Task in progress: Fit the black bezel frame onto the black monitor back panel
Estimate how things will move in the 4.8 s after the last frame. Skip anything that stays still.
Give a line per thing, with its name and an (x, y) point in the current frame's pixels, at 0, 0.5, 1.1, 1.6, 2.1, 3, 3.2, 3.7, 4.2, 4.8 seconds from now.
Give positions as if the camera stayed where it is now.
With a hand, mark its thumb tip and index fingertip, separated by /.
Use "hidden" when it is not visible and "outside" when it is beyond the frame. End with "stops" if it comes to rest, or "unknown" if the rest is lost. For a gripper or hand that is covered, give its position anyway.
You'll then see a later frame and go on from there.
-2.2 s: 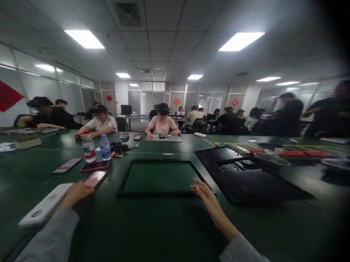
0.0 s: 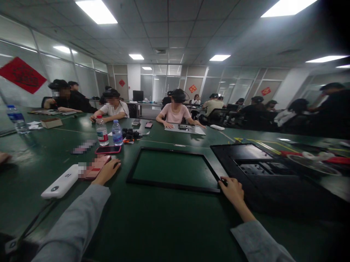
black bezel frame: (174, 169) (174, 169) (174, 169) (174, 169) (174, 169) (174, 169) (174, 169) (174, 160) (171, 160) (174, 147)
left hand: (155, 163)/(156, 160) (143, 164)/(127, 159) (142, 165)/(130, 158) unknown
right hand: (260, 181)/(261, 178) (260, 180)/(260, 178) (260, 180)/(261, 178) (260, 180)/(260, 178) (260, 180)/(260, 178) (261, 181)/(261, 178) (261, 181)/(261, 178) (261, 178)/(257, 174) (257, 179)/(254, 175) (261, 174)/(264, 167)

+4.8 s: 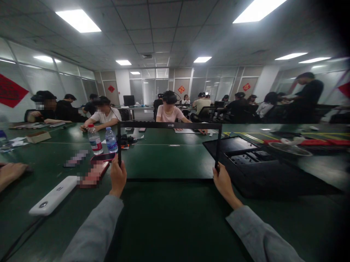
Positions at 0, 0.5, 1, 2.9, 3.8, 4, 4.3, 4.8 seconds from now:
black bezel frame: (168, 153) (170, 158) (168, 171) (153, 128) (161, 140) (165, 143) (165, 152) (163, 160)
black monitor back panel: (257, 165) (257, 165) (257, 165) (215, 157) (164, 167) stops
left hand: (158, 162)/(154, 154) (161, 163)/(160, 157) (163, 170)/(163, 167) (167, 163)/(165, 165) (170, 167)/(164, 166) (171, 169)/(166, 168) (173, 173)/(168, 171) (173, 178)/(169, 174)
right hand: (252, 168)/(254, 162) (251, 170)/(251, 164) (249, 176)/(248, 173) (262, 176)/(290, 175) (240, 163)/(241, 161) (254, 159)/(247, 160) (256, 157)/(248, 161) (241, 171)/(242, 166)

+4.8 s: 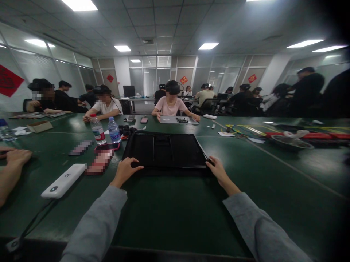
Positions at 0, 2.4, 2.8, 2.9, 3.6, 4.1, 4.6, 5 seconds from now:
left hand: (178, 166)/(173, 162) (161, 160)/(160, 155) (160, 160)/(160, 154) (160, 160)/(160, 154) (161, 158)/(161, 154) (156, 163)/(155, 158) (159, 160)/(156, 157) (161, 156)/(159, 152)

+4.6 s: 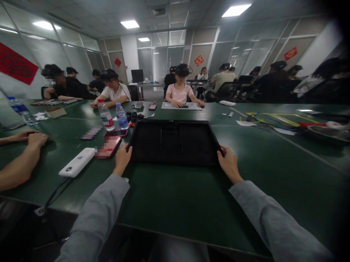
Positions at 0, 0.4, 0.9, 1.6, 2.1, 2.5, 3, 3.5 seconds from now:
left hand: (166, 146)/(164, 143) (168, 143)/(166, 138) (166, 143)/(164, 140) (167, 142)/(165, 138) (168, 143)/(165, 140) (167, 142)/(165, 142) (170, 139)/(167, 132) (186, 148)/(185, 141)
right hand: (256, 150)/(257, 144) (254, 146)/(254, 140) (256, 146)/(255, 140) (256, 146)/(255, 140) (254, 146)/(254, 141) (254, 147)/(254, 141) (255, 144)/(261, 136) (239, 148)/(240, 139)

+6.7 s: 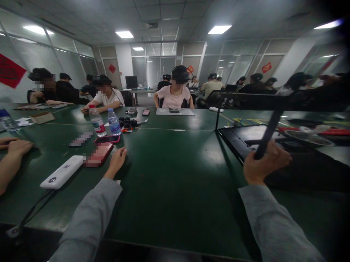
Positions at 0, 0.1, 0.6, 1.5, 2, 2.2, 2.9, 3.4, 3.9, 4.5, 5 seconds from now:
black bezel frame: (253, 131) (232, 138) (178, 139) (168, 152) (169, 144) (172, 133) (172, 133) (170, 137) (169, 151) (168, 154) (168, 154)
left hand: (160, 149)/(160, 147) (160, 149)/(160, 147) (161, 144)/(156, 139) (163, 154)/(161, 152) (161, 148)/(161, 143) (159, 145)/(154, 137) (158, 144)/(152, 138) (159, 145)/(155, 139) (163, 153)/(163, 151) (163, 154)/(164, 152) (164, 156)/(161, 151)
right hand: (284, 152)/(302, 138) (280, 150)/(295, 137) (267, 148)/(279, 138) (248, 158)/(248, 150) (252, 154)/(252, 148) (256, 149)/(258, 145) (253, 150)/(255, 147) (254, 150)/(256, 146) (249, 156)/(250, 154) (249, 158)/(250, 155) (249, 159)/(250, 155)

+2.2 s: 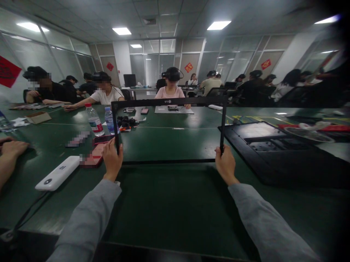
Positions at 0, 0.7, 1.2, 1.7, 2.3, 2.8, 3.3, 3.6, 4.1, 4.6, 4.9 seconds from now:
black bezel frame: (170, 132) (170, 133) (168, 136) (167, 150) (166, 154) (166, 153) (166, 152) (167, 149) (167, 136) (168, 132) (168, 132)
left hand: (157, 144)/(151, 137) (156, 144)/(149, 138) (156, 145)/(152, 139) (161, 152)/(161, 151) (161, 153)/(162, 152) (162, 155)/(159, 151) (160, 155)/(160, 151) (159, 151)/(159, 146) (156, 145)/(151, 137) (151, 146)/(143, 137) (151, 146)/(143, 138)
right hand: (255, 148)/(258, 143) (253, 148)/(255, 145) (253, 149)/(256, 145) (249, 154)/(249, 153) (249, 156)/(249, 153) (249, 158)/(250, 154) (249, 157)/(249, 153) (249, 155)/(249, 150) (251, 151)/(251, 148) stops

